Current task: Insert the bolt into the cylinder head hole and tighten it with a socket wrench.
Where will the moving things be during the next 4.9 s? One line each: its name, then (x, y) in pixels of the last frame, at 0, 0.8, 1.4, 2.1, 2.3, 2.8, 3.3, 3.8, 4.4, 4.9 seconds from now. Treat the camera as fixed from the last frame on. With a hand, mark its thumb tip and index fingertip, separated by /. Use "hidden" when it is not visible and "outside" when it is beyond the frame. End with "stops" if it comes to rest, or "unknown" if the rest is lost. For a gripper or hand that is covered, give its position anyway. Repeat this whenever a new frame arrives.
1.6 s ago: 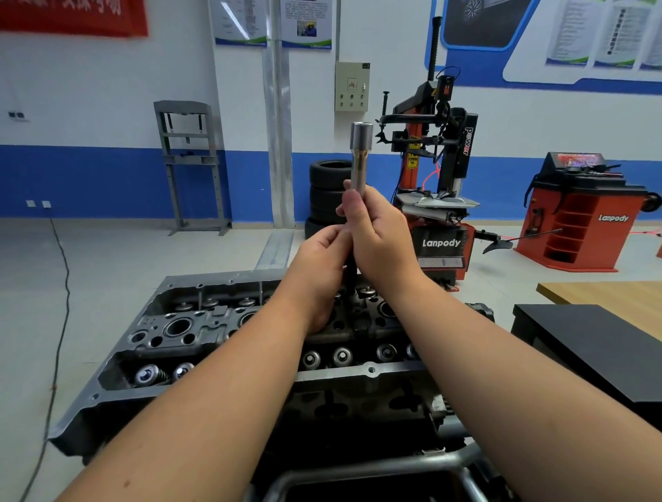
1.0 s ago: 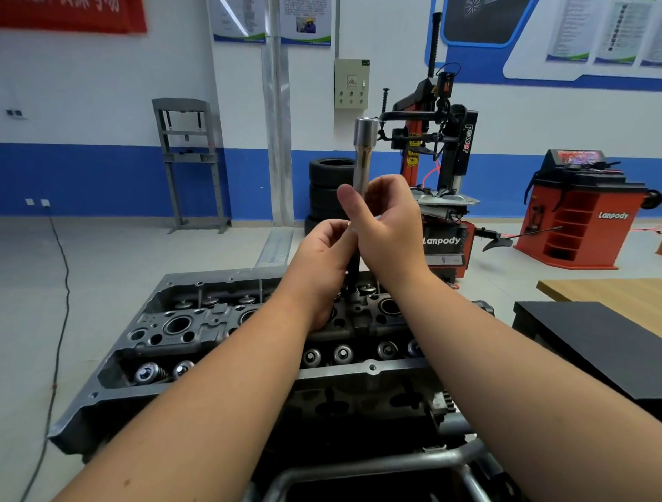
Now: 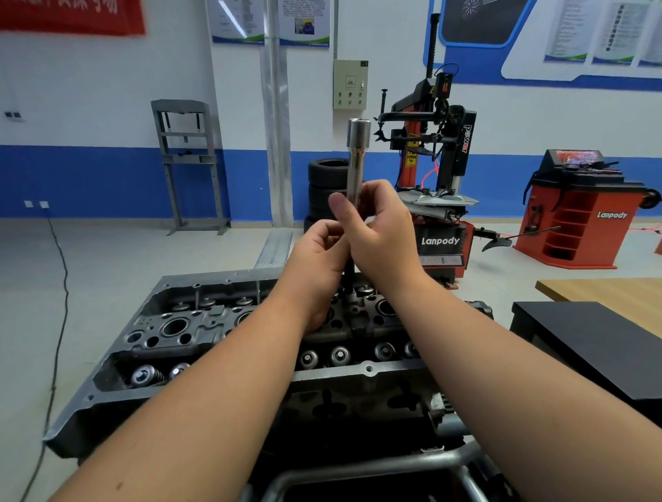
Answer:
left hand: (361, 226)/(362, 231) (347, 216)/(367, 228) (366, 217)/(365, 231) (341, 214)/(367, 225) (355, 221)/(367, 230) (358, 223)/(366, 230) (358, 222)/(363, 229) (358, 221)/(360, 228) (342, 215)/(366, 226) (346, 219)/(365, 228)
right hand: (334, 195)/(344, 205) (344, 186)/(337, 211) (338, 191)/(350, 200) (347, 189)/(338, 211) (338, 191)/(345, 204) (338, 192)/(350, 207) (340, 192)/(349, 211) (341, 192)/(347, 212) (346, 190)/(335, 210) (346, 188)/(335, 208)

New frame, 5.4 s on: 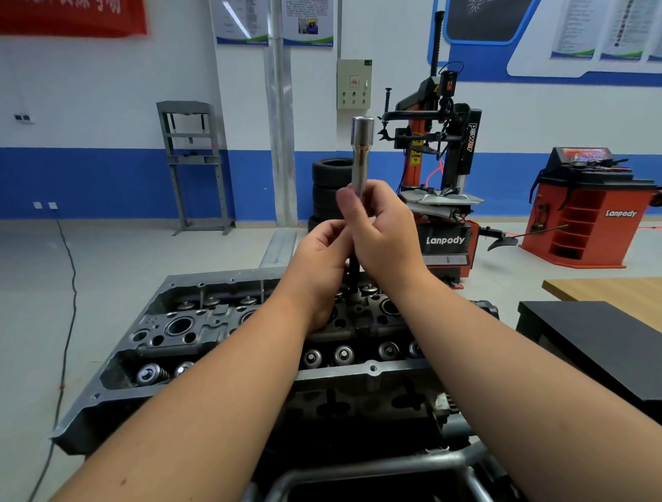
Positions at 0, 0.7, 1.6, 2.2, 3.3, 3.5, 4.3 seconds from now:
chrome socket extension bar with black bit: (358, 198) (353, 197) (343, 173) (196, 195) (181, 277) hidden hidden
long dark cylinder head bolt: hidden hidden hidden hidden (486, 212) outside hidden
left hand: (356, 220)/(368, 226) (359, 223)/(361, 225) (357, 184)/(365, 203) (227, 182)/(240, 194) (196, 253)/(209, 270) (309, 278)/(318, 292) unknown
right hand: (341, 190)/(345, 203) (343, 191)/(337, 211) (371, 186)/(361, 220) (331, 269)/(350, 277) (451, 226)/(471, 225) outside unknown

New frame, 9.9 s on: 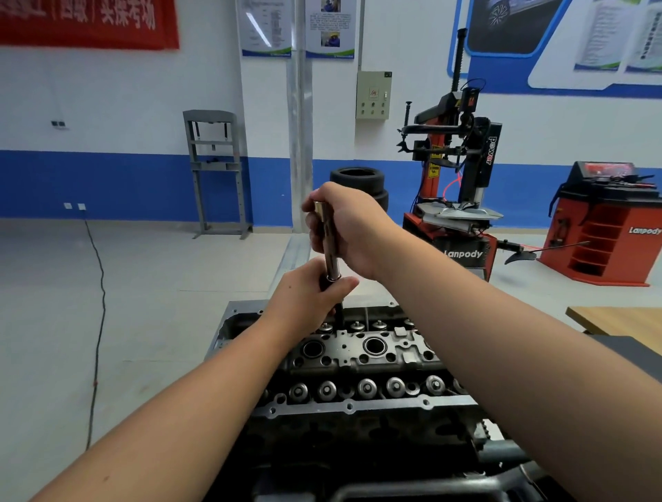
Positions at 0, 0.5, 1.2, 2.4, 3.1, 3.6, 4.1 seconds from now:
chrome socket extension bar with black bit: (331, 263) (341, 276) (344, 259) (343, 266) (340, 264) stops
left hand: (351, 276)/(334, 286) (349, 291)/(344, 308) (351, 282)/(342, 294) (357, 291)/(364, 293) (341, 270)/(357, 277) (338, 269)/(355, 272) (336, 269)/(354, 270)
right hand: (312, 203)/(307, 215) (318, 221)/(333, 237) (325, 196)/(345, 218) (321, 225)/(333, 228) (337, 244)/(328, 250) (328, 245)/(322, 260) (325, 249)/(319, 263)

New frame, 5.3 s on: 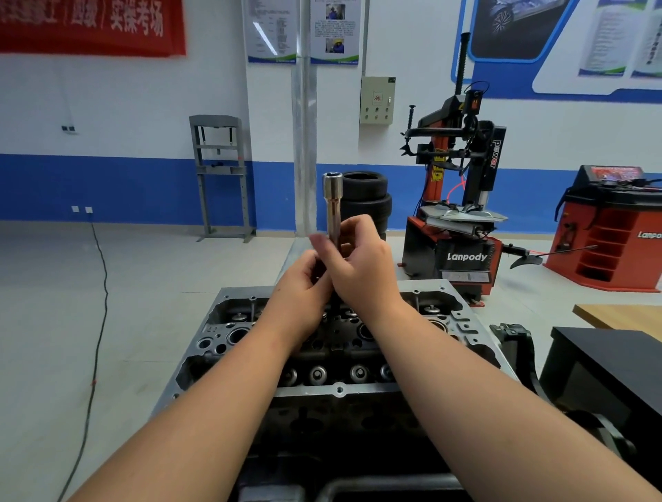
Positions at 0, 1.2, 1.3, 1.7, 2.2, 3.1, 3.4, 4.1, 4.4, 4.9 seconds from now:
right hand: (312, 234)/(332, 234) (326, 231)/(321, 243) (314, 233)/(324, 238) (318, 231)/(319, 237) (314, 233)/(328, 239) (312, 235)/(327, 243) (326, 229)/(321, 241) (322, 228)/(330, 246) (314, 231)/(319, 238) (310, 233)/(322, 244)

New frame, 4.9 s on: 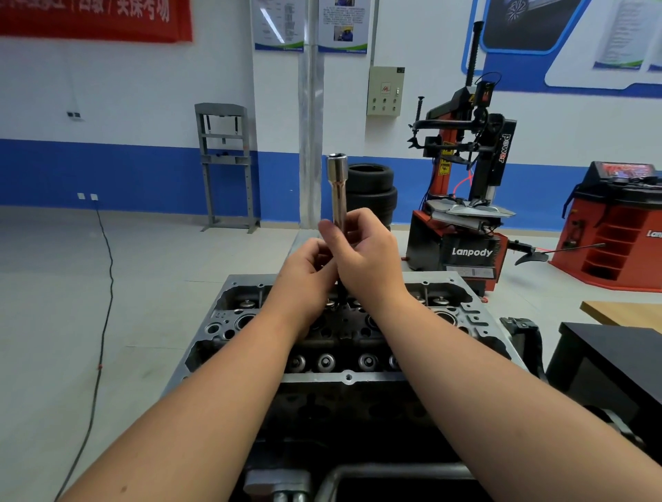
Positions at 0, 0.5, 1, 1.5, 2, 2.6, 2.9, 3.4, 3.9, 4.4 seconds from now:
left hand: (345, 248)/(350, 243) (343, 244)/(348, 244) (341, 239)/(353, 241) (338, 236)/(356, 242) (339, 236)/(356, 245) (343, 248)/(347, 240) (342, 242)/(355, 244) (343, 245)/(352, 238) (345, 241)/(354, 235) (341, 237)/(352, 236)
right hand: (320, 221)/(333, 232) (327, 220)/(336, 231) (330, 217)/(330, 231) (334, 216)/(330, 237) (336, 214)/(326, 228) (320, 223)/(331, 229) (332, 216)/(328, 227) (322, 219)/(329, 224) stops

